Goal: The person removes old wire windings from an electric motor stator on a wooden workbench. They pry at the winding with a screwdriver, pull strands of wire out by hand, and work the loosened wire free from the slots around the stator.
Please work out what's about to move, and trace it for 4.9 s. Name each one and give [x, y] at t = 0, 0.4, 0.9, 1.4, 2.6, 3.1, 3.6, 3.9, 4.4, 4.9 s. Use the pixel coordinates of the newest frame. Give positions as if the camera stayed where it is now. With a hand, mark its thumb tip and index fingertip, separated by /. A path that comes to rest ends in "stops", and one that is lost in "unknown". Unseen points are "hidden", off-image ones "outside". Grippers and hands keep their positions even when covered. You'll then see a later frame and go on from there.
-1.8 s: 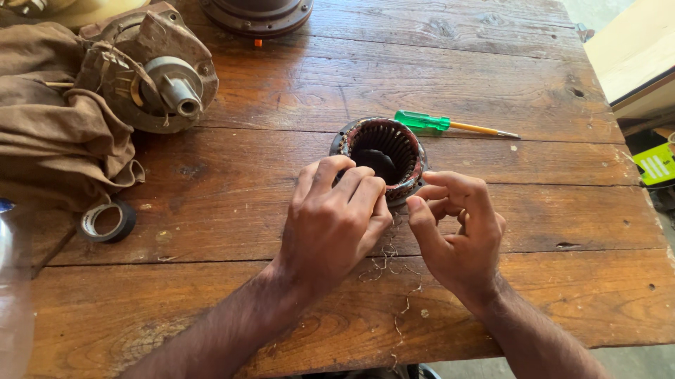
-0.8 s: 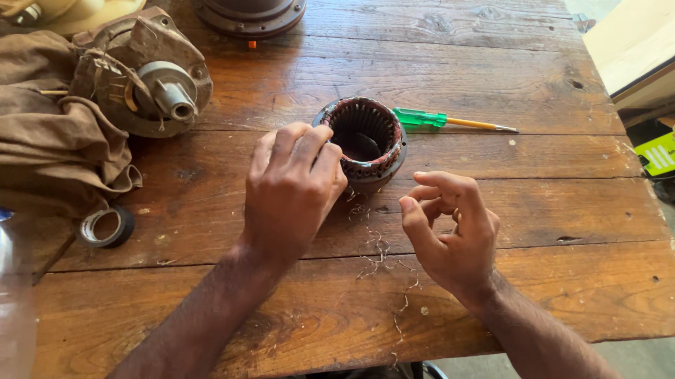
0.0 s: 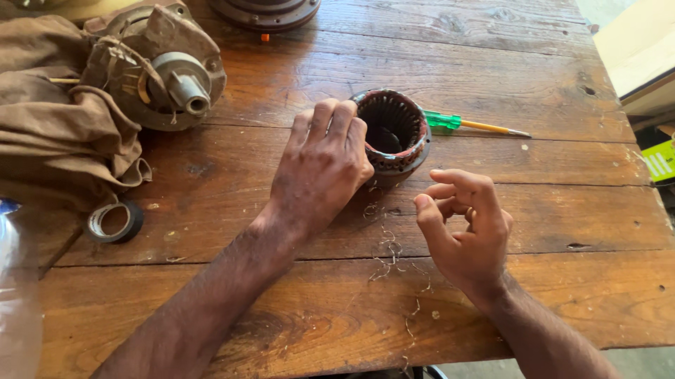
round motor stator with copper windings: [387, 137] [388, 136] [384, 136] [385, 136] [389, 135] [386, 135] [383, 139] [384, 166] [384, 171] [386, 171]
green-handled screwdriver with yellow shaft: [462, 123] [462, 123] [462, 123] [462, 123] [462, 123] [462, 123] [463, 119] [467, 121] [595, 201] [546, 231]
left hand: [359, 151]/[350, 125] [361, 154]/[355, 132] [358, 166]/[358, 144] [360, 161]/[355, 146] [369, 159]/[359, 151] [369, 161]/[366, 138] [386, 182]/[379, 159] [395, 229]/[393, 177] [395, 229]/[381, 188] [397, 228]/[379, 187]
right hand: [424, 198]/[441, 173] [430, 194]/[449, 170] [431, 194]/[450, 169] [425, 198]/[445, 172] [422, 198]/[438, 172] [435, 182]/[449, 160] [464, 128]/[464, 106] [473, 122]/[472, 118] [560, 196]/[562, 173] [512, 243]/[510, 208]

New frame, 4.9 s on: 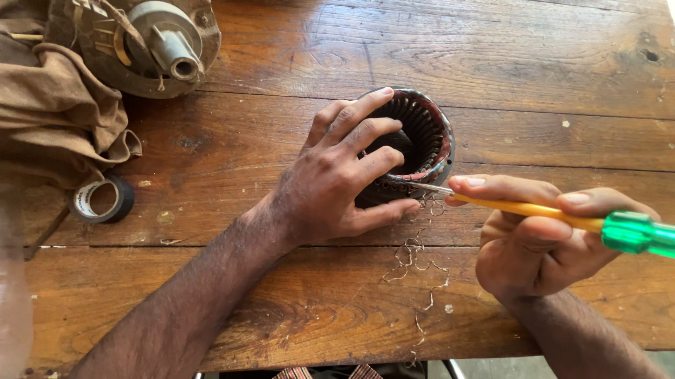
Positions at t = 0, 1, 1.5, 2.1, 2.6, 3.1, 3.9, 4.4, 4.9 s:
green-handled screwdriver with yellow shaft: [599, 226] [600, 204] [605, 196] [592, 146] [598, 158] [568, 126] [462, 333] [620, 185] [597, 179]
left hand: [413, 208]/[395, 162] [400, 214]/[397, 161] [400, 210]/[398, 161] [396, 215]/[396, 163] [398, 213]/[397, 162] [397, 213]/[395, 162] [395, 213]/[398, 160] [400, 194]/[394, 190] [393, 197]/[390, 191]
right hand: [550, 235]/[550, 194] [570, 218]/[566, 182] [568, 208]/[571, 176] [562, 161]/[553, 145] [558, 171]/[557, 149] [550, 134]/[532, 136] [418, 300]/[442, 258] [578, 200]/[548, 176] [549, 191]/[524, 174]

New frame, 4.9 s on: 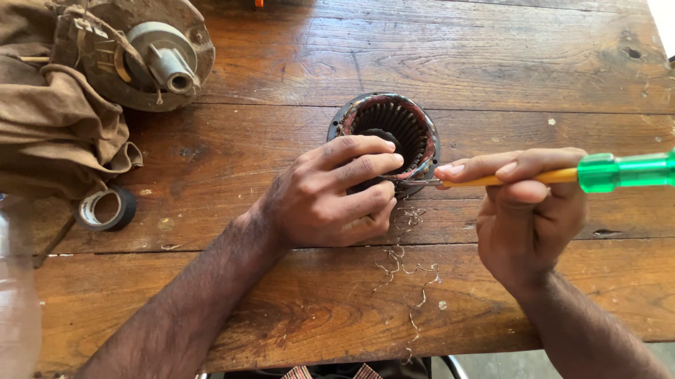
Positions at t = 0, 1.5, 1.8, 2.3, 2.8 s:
green-handled screwdriver with yellow shaft: [576, 175] [567, 144] [548, 131] [584, 125] [576, 144]
left hand: [386, 199]/[382, 193] [385, 197]/[391, 184] [385, 196]/[393, 181] [384, 194]/[389, 167] [386, 196]/[388, 173]
right hand: [532, 187]/[509, 172] [534, 158]/[507, 159] [528, 145]/[501, 154] [568, 133]/[533, 148] [546, 153]/[513, 155]

